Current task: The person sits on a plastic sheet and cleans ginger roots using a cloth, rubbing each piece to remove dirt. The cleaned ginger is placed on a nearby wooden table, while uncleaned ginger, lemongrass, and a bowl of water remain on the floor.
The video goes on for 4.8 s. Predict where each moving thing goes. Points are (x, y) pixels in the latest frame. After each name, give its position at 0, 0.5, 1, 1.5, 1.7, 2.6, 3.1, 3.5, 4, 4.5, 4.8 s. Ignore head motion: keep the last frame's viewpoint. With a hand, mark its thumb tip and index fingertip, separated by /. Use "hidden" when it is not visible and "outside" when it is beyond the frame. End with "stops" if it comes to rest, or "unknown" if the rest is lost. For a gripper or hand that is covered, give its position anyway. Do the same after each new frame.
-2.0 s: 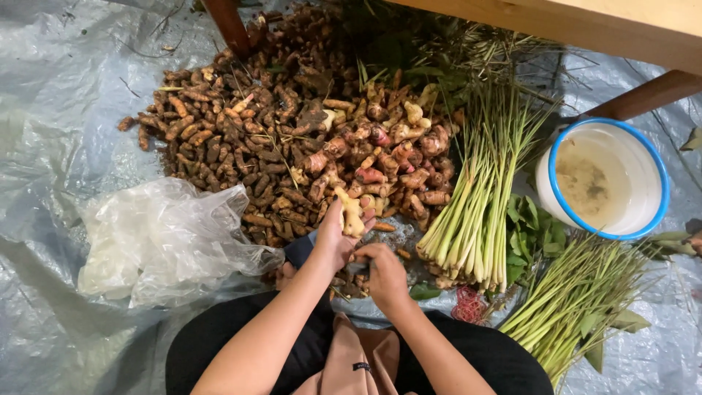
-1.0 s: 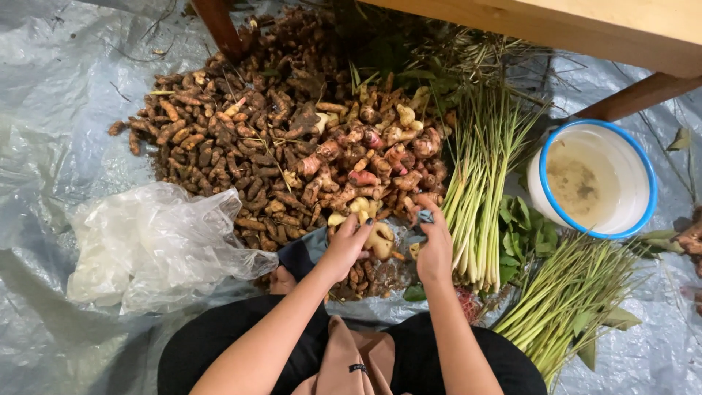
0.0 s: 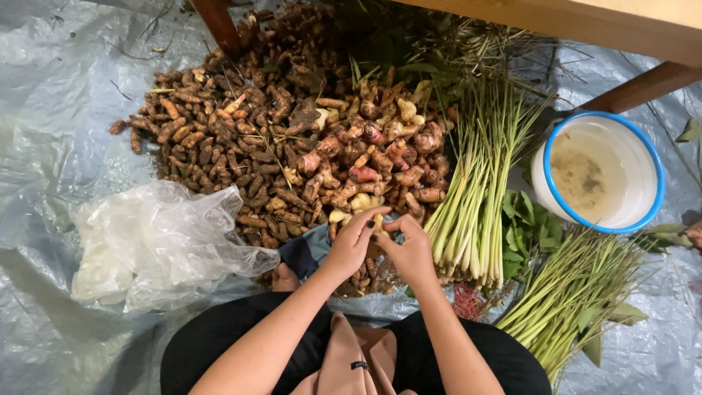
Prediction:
branched pale ginger root: (376, 224) (369, 227) (362, 231) (356, 234) (359, 229) (365, 229) (368, 229) (374, 231) (392, 237) (376, 219) (369, 227)
small blue-grey cloth: (395, 234) (369, 245) (374, 235) (357, 229) (362, 226) (396, 224) (415, 224) (374, 226) (406, 225) (366, 231) (391, 230)
left hand: (370, 220)/(387, 207) (364, 225)/(362, 213) (363, 223)/(371, 218) (347, 208)/(348, 213) (344, 211)/(346, 214) (364, 213)/(368, 222) (372, 222)/(368, 223) (380, 235)/(384, 235) (382, 237)/(388, 225) (365, 226)/(372, 226) (377, 228)/(376, 223)
right hand: (373, 238)/(384, 230) (375, 240)/(362, 220) (372, 241)/(379, 209) (351, 239)/(356, 213) (360, 238)/(365, 216) (369, 239)/(366, 217) (401, 222)/(404, 216) (396, 222)/(387, 220) (398, 225)/(394, 234) (374, 229)/(378, 216) (383, 227)/(381, 252)

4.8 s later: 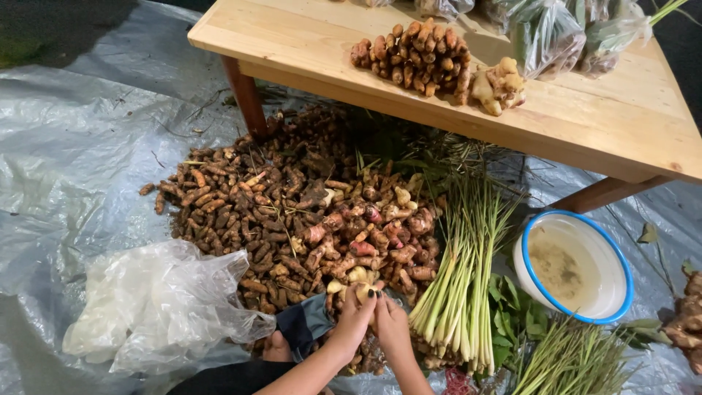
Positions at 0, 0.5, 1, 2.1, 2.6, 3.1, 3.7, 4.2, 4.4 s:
branched pale ginger root: (365, 294) (356, 293) (452, 216) (494, 95) (494, 95) (494, 95) hidden hidden hidden
small blue-grey cloth: (386, 296) (378, 316) (466, 262) (486, 163) (406, 318) (374, 287) (389, 293) (375, 278) (388, 283)
knobby yellow ginger root: (361, 275) (361, 275) (361, 275) (361, 275) (361, 275) (367, 277) (370, 287) (372, 288) (385, 295)
left hand: (374, 292)/(373, 289) (343, 277)/(347, 289) (343, 271)/(349, 280) (352, 272)/(385, 282) (345, 273)/(340, 266) (353, 271)/(350, 265) (370, 271)/(367, 271) (372, 285)/(375, 287) (376, 284)/(382, 283)
right hand: (379, 292)/(375, 317) (365, 309)/(367, 312) (466, 246)/(464, 248) (478, 163)/(489, 156) (402, 320)/(395, 312) (361, 287)/(374, 271) (398, 298)/(397, 273) (384, 286)/(379, 280) (399, 272)/(399, 275)

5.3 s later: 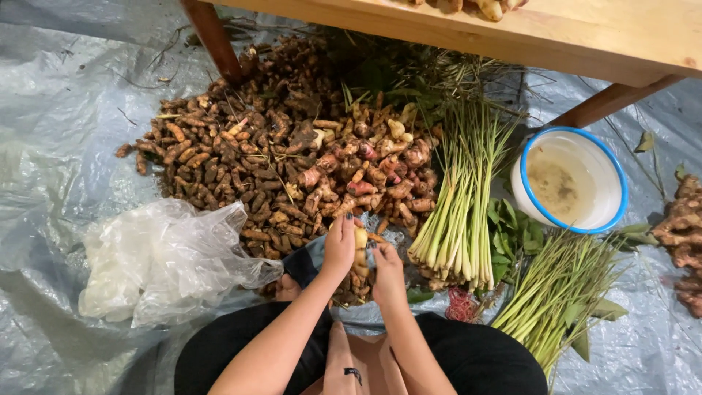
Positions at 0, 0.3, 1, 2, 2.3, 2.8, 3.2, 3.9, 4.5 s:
small blue-grey cloth: (373, 251) (388, 239) (368, 223) (365, 223) (367, 237) (365, 230) (379, 229) (382, 241) (365, 235)
knobby yellow ginger root: (360, 242) (353, 251) (354, 259) hidden hidden hidden (378, 250) (374, 253) hidden
left hand: (349, 214)/(358, 224) (355, 210)/(369, 221) (362, 220)/(347, 239) (365, 229)/(369, 234) (363, 231)/(369, 238) (353, 222)/(374, 230) (395, 256)/(383, 242) (375, 266)/(373, 213) (360, 232)/(359, 230)
right hand: (375, 246)/(374, 249) (399, 235)/(394, 235) (380, 221)/(377, 216) (375, 245)/(372, 228) (370, 254)/(361, 249) (367, 245)/(359, 231) (390, 223)/(381, 212) (390, 245)/(384, 240) (368, 253)/(369, 238)

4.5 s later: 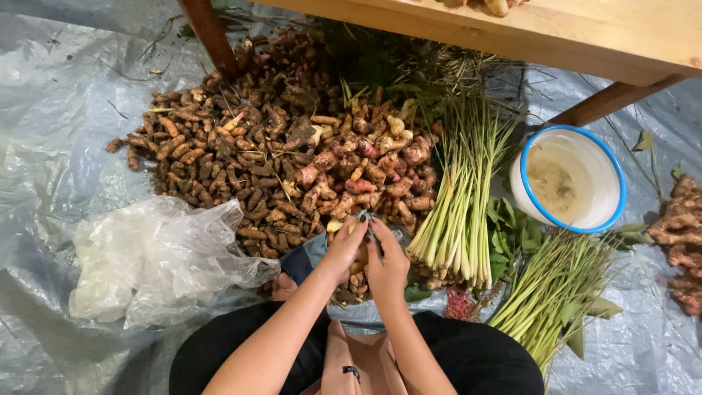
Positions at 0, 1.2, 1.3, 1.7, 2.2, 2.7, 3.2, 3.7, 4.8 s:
small blue-grey cloth: (367, 223) (376, 239) (400, 234) (419, 222) (386, 235) (396, 239) (382, 236) (375, 242) (387, 237)
knobby yellow ginger root: hidden (356, 222) (373, 222) (386, 230) (373, 239) (387, 250) (376, 242) (366, 235) (371, 231)
left hand: (361, 221)/(360, 220) (342, 203)/(347, 210) (370, 212)/(363, 207) (371, 220)/(369, 222) (370, 219)/(367, 228) (381, 231)/(376, 229) (380, 230)/(373, 227) (356, 214)/(369, 219) (367, 209)/(367, 219)
right hand: (370, 241)/(371, 226) (374, 244)/(373, 229) (398, 236)/(394, 222) (419, 223)/(414, 211) (387, 232)/(387, 238) (392, 226)/(389, 228) (383, 236)/(378, 230) (375, 252)/(380, 237) (382, 239)/(385, 236)

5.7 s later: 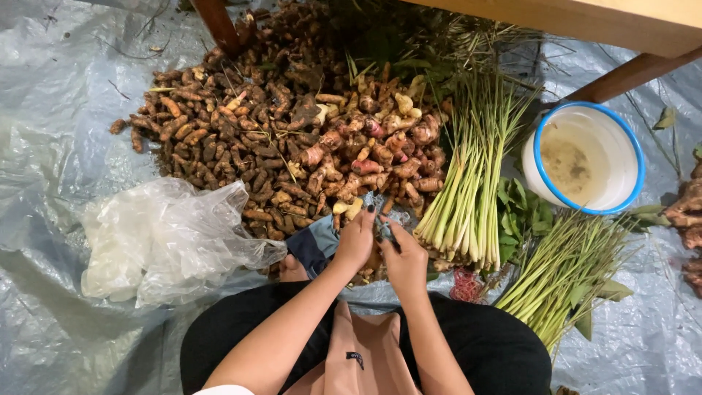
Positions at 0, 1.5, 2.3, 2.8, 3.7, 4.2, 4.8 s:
small blue-grey cloth: (382, 226) (387, 251) (388, 228) (361, 239) (360, 239) (383, 231) (362, 248)
knobby yellow ginger root: hidden (365, 231) (348, 246) hidden hidden (358, 248) (351, 240)
left hand: (374, 207)/(377, 217) (353, 204)/(366, 222) (332, 207)/(352, 230) (341, 218)/(347, 217) (340, 214)/(351, 225) (344, 216)/(352, 219) (340, 214)/(348, 225)
right hand: (384, 238)/(387, 221) (367, 250)/(371, 245) (394, 235)/(396, 230) (358, 252)/(361, 227) (364, 247)/(358, 234) (381, 238)/(381, 237) (364, 249)/(361, 242)

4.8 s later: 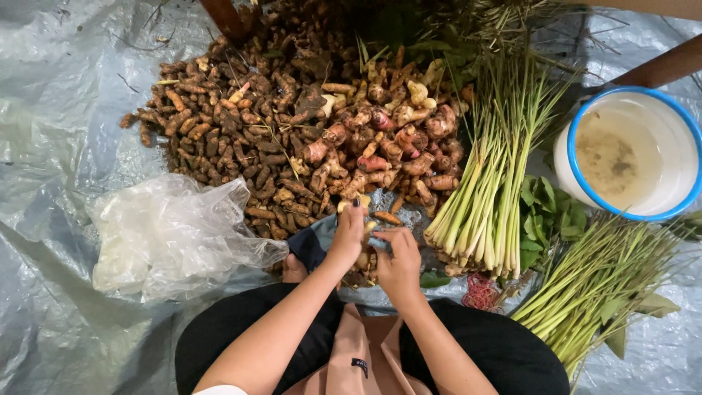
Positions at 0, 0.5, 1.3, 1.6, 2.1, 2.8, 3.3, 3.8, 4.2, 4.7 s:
small blue-grey cloth: (378, 240) (363, 234) (374, 253) (401, 222) (423, 220) (399, 214) (419, 220) (416, 223) (413, 227) (439, 214)
knobby yellow ginger root: (367, 230) (367, 227) (366, 220) (357, 213) (390, 237) (382, 242) (397, 240) (385, 225) (394, 231) (396, 230)
left hand: (357, 203)/(365, 214) (359, 196)/(356, 216) (355, 191)/(367, 208) (326, 181)/(342, 191) (393, 219)/(391, 221) (384, 212)/(386, 217) (399, 229)/(392, 243) (375, 208)/(383, 216) (392, 219)/(385, 217) (406, 246)/(391, 231)
right hand: (380, 241)/(377, 234) (367, 248)/(367, 219) (382, 245)/(370, 244) (398, 228)/(400, 217) (418, 222)/(417, 214) (397, 221)/(402, 196) (428, 223)/(417, 232) (423, 224)/(415, 210) (404, 228)/(401, 219) (450, 223)/(443, 210)

